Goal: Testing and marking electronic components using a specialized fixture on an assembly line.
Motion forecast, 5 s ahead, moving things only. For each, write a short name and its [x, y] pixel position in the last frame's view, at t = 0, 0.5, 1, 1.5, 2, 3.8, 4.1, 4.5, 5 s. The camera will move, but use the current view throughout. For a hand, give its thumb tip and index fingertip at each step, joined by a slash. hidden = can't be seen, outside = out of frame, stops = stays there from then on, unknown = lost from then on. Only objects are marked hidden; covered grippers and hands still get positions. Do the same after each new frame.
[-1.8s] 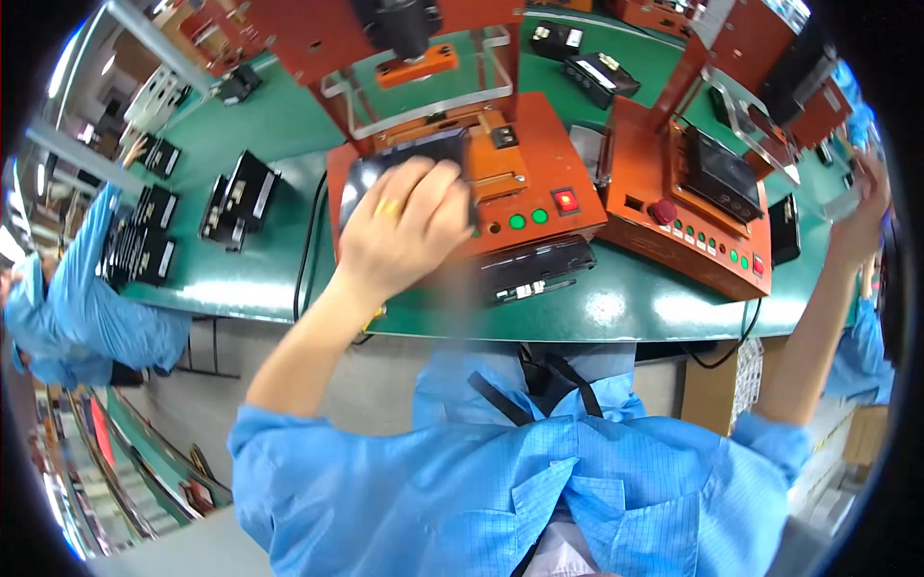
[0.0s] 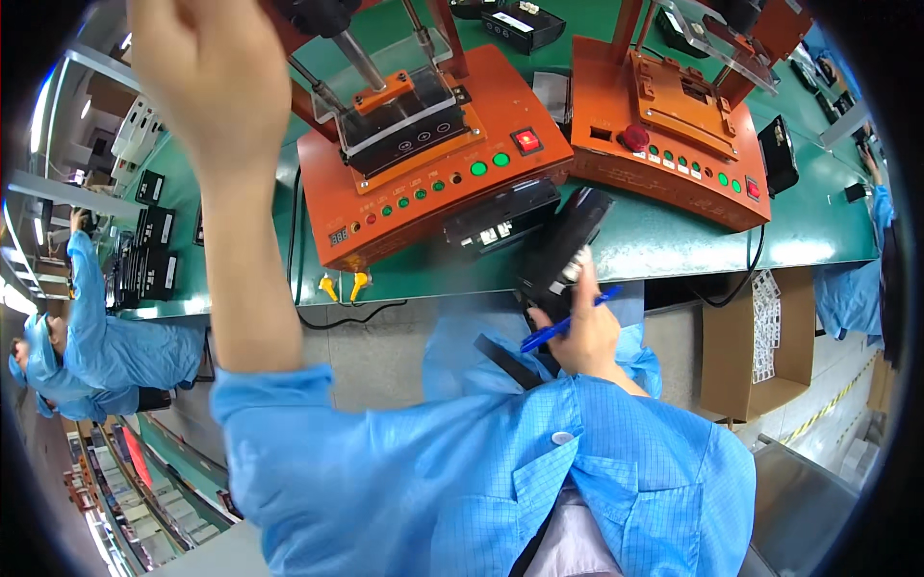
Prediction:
blue marker pen: [567, 320] outside [504, 29] [686, 264] [742, 320] hidden [828, 174] [695, 268] [644, 252]
black electronic module: [501, 219] [501, 219] [501, 219] [501, 219] [501, 219] [501, 219] [501, 219] [551, 198] [552, 197]
black electronic module: [523, 25] [523, 25] [495, 22] [673, 126] [669, 95] [689, 99] stops
red-handled press clamp with clear plate: [726, 32] [726, 32] [726, 32] [726, 32] [726, 32] hidden [697, 72] stops
right hand: [535, 315]/[585, 258] outside [484, 47]/[510, 10] [643, 193]/[731, 119] [725, 286]/[768, 259] unknown

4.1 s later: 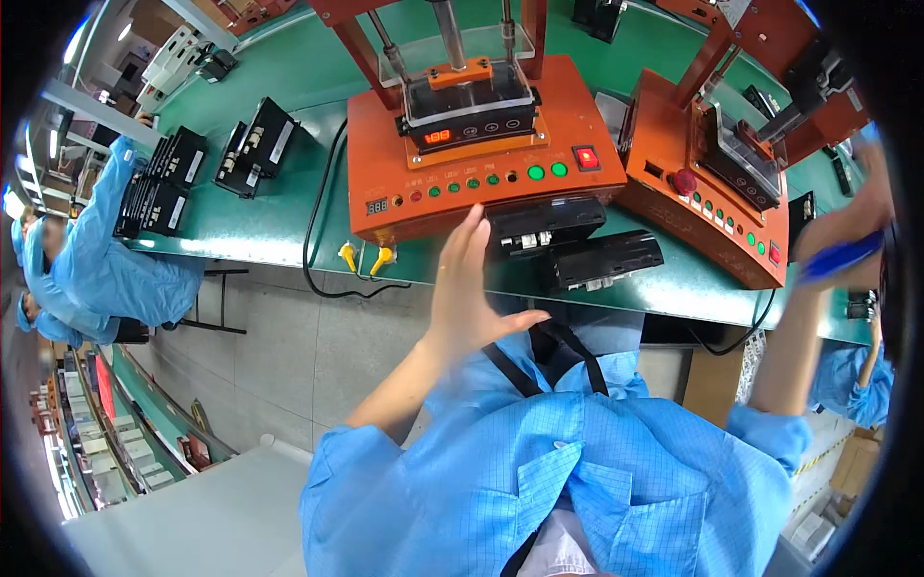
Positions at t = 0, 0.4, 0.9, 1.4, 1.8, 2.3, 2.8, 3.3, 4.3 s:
blue marker pen: [845, 255] [718, 310] [673, 287] [689, 269] [661, 241] [682, 245] [725, 308] [732, 320] [723, 336]
black electronic module: [603, 261] [599, 263] [591, 263] [588, 264] [579, 265] [587, 259] [507, 329] [231, 228] [332, 57]
black electronic module: [546, 228] [596, 217] [598, 217] [596, 217] [583, 218] [593, 212] [491, 279] [188, 223] [316, 52]
left hand: [543, 314]/[488, 223] [583, 274]/[554, 204] [581, 273]/[560, 205] [582, 273]/[560, 205] [578, 276]/[558, 205] [580, 273]/[563, 203] [496, 334]/[493, 254] [234, 244]/[176, 249] [350, 68]/[301, 60]
right hand: [848, 177]/[842, 135] [749, 309]/[701, 251] [638, 240]/[623, 275] [665, 218]/[632, 243] [618, 188]/[605, 231] [645, 186]/[621, 227] [745, 271]/[709, 290] [742, 285]/[718, 307] [737, 301]/[709, 321]

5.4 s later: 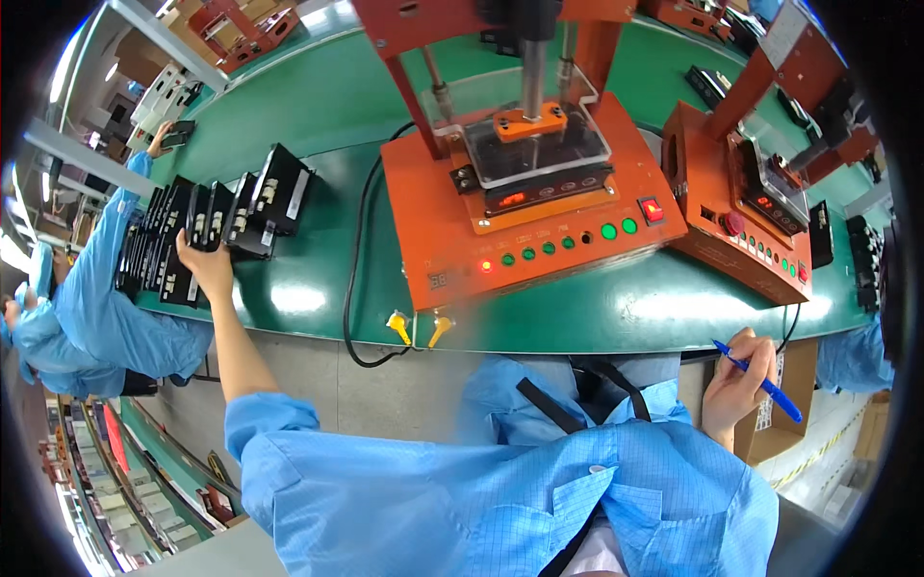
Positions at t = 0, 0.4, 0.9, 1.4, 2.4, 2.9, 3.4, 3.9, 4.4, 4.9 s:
blue marker pen: [758, 381] [765, 374] [756, 345] [764, 355] [702, 286] [602, 166] [621, 168] [805, 237] stops
black electronic module: [218, 216] [229, 203] [237, 200] [227, 182] [230, 215] [230, 215] [230, 215] hidden hidden hidden
black electronic module: [198, 215] [208, 203] [215, 203] [209, 181] [210, 209] [210, 209] [210, 209] hidden hidden hidden
left hand: [227, 227]/[185, 230] [231, 211]/[191, 227] [243, 205]/[202, 214] [241, 192]/[201, 192] [451, 299]/[441, 253] [430, 150]/[446, 141] [456, 152]/[471, 155] [416, 164]/[439, 160] [408, 178]/[417, 168] [402, 177]/[411, 168]
right hand: [754, 348]/[741, 348] [769, 335]/[750, 353] [747, 312]/[738, 317] [740, 329]/[751, 318] [665, 268]/[693, 218] [569, 189]/[570, 132] [589, 191]/[579, 130] [784, 229]/[795, 195] [778, 220]/[788, 189] [782, 235]/[789, 194]

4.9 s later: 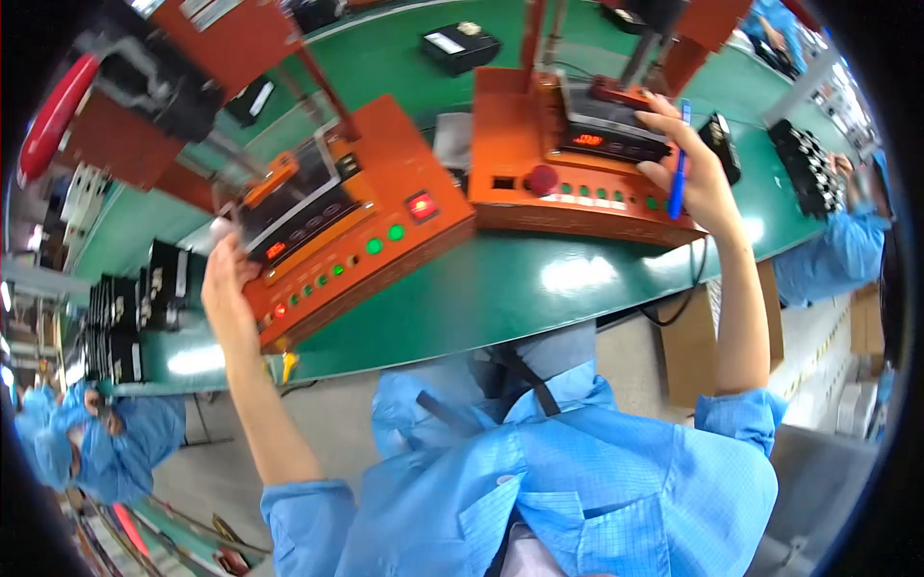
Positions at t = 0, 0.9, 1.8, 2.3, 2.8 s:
blue marker pen: [679, 159] [686, 166] [367, 184] [357, 188] [366, 182]
left hand: [220, 251]/[235, 235] [222, 242]/[240, 226] [246, 228]/[265, 217] [234, 232]/[257, 220] [241, 228]/[265, 218]
right hand: [648, 166]/[643, 116] [659, 164]/[655, 117] [353, 211]/[314, 169] stops

